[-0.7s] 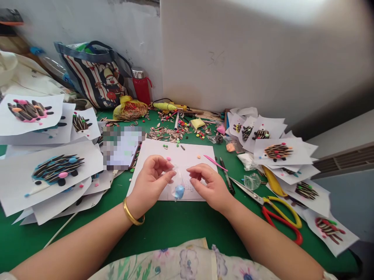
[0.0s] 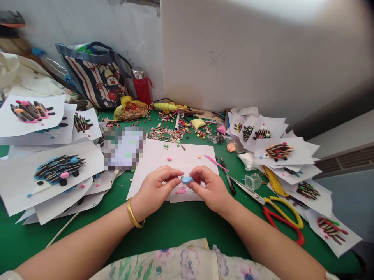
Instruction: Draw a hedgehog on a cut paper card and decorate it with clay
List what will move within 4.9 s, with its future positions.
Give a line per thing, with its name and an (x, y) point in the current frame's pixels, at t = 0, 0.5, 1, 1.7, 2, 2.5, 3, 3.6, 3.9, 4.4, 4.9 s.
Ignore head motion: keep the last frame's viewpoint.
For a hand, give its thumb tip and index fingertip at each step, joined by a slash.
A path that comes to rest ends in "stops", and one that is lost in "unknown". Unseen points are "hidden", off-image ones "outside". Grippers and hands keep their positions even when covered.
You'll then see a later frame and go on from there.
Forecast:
blue clay lump: (187, 179) (192, 171) (196, 165) stops
small clear plastic clay wrapper: (184, 180) (190, 174) (191, 170) stops
left hand: (181, 179)/(185, 176) (171, 170)/(174, 160) (166, 169)/(160, 151) (166, 170)/(161, 153) (164, 169)/(159, 151) (163, 168)/(157, 150) stops
right hand: (188, 183)/(189, 179) (193, 175)/(196, 174) (197, 168)/(200, 168) stops

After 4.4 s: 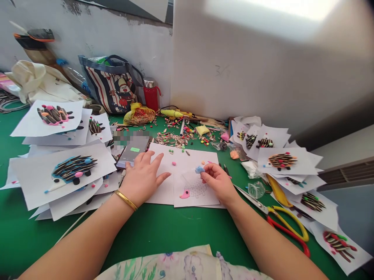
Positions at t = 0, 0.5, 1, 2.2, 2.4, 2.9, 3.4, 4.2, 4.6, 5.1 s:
left hand: (167, 171)/(162, 155) (167, 172)/(162, 156) (167, 172)/(162, 155) (167, 172)/(162, 157) (167, 172)/(162, 157) (167, 172)/(162, 157) (167, 172)/(162, 157) (167, 172)/(162, 157) (168, 173)/(163, 157) (180, 180)/(180, 166)

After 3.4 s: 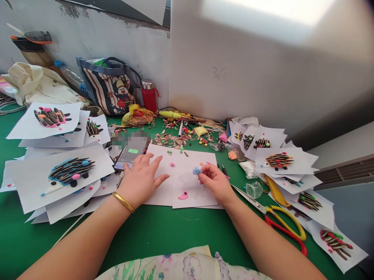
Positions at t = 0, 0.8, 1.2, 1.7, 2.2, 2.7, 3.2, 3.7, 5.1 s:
blue clay lump: (197, 170) (197, 171) (197, 171) (195, 173) (191, 188) (205, 165) (203, 166) (203, 166) (202, 173)
small clear plastic clay wrapper: (191, 177) (191, 177) (191, 177) (191, 178) (189, 190) (200, 171) (198, 171) (198, 172) (199, 178)
left hand: (165, 174)/(160, 158) (166, 174)/(161, 158) (166, 174)/(161, 158) (178, 182)/(179, 168) (185, 188)/(190, 186) (177, 184)/(173, 162) (164, 175)/(158, 157) (179, 185)/(177, 165) (196, 173)/(193, 159)
right hand: (198, 174)/(201, 174) (198, 174)/(201, 174) (198, 174)/(201, 173) (196, 177)/(199, 176) (191, 191)/(189, 189) (207, 166)/(209, 165) (206, 167)/(207, 165) (205, 167)/(207, 166) (202, 176)/(202, 174)

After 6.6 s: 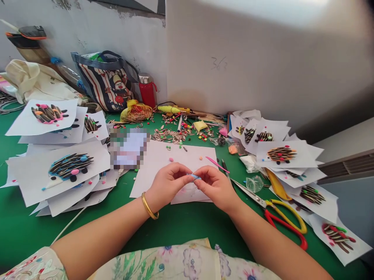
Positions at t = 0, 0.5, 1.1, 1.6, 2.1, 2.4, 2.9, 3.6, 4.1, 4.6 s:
left hand: (194, 177)/(192, 176) (192, 172)/(189, 171) (193, 177)/(196, 172) (191, 176)/(198, 169) (193, 176)/(197, 171) (193, 176)/(197, 172) (193, 176)/(196, 171) (193, 178)/(194, 172) (191, 174)/(191, 173) (190, 172)/(192, 171)
right hand: (194, 180)/(194, 176) (195, 179)/(198, 181) (198, 180)/(202, 186) (199, 175)/(201, 182) (201, 172)/(203, 179) (201, 174)/(200, 172) (201, 174)/(200, 169) (201, 174)/(200, 174) (200, 174)/(199, 170) (202, 170)/(204, 171)

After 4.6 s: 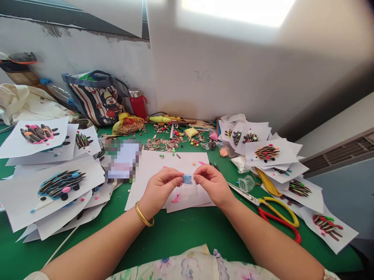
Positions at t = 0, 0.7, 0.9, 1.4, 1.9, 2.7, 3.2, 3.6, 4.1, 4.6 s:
left hand: (183, 179)/(185, 177) (186, 185)/(186, 173) (186, 186)/(191, 180) (181, 178)/(181, 178) (182, 178)/(174, 170) (182, 180)/(182, 179) (181, 180)/(186, 179) stops
right hand: (193, 176)/(196, 177) (190, 179)/(193, 179) (186, 183)/(192, 184) (189, 184)/(189, 173) (192, 177)/(192, 172) (192, 179)/(193, 175) (192, 180)/(192, 175) (188, 184)/(189, 182) (190, 182)/(191, 181) (190, 181)/(193, 182)

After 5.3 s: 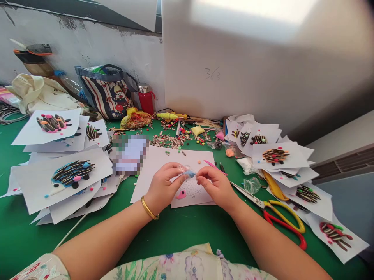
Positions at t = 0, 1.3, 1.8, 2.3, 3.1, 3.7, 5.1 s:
blue clay lump: (189, 173) (187, 169) (186, 174) (179, 169) (187, 180) hidden (193, 181)
small clear plastic clay wrapper: (192, 173) (198, 167) (193, 175) (198, 166) (230, 165) stops
left hand: (187, 175)/(190, 173) (186, 175)/(187, 168) (188, 177)/(188, 174) (183, 170)/(182, 171) (191, 172)/(192, 174) (170, 163)/(205, 170) (197, 184)/(197, 181)
right hand: (198, 177)/(198, 179) (203, 174)/(202, 176) (198, 179)/(199, 183) (207, 168)/(208, 171) (201, 178)/(201, 156) (175, 215)/(178, 170) (192, 185)/(188, 178)

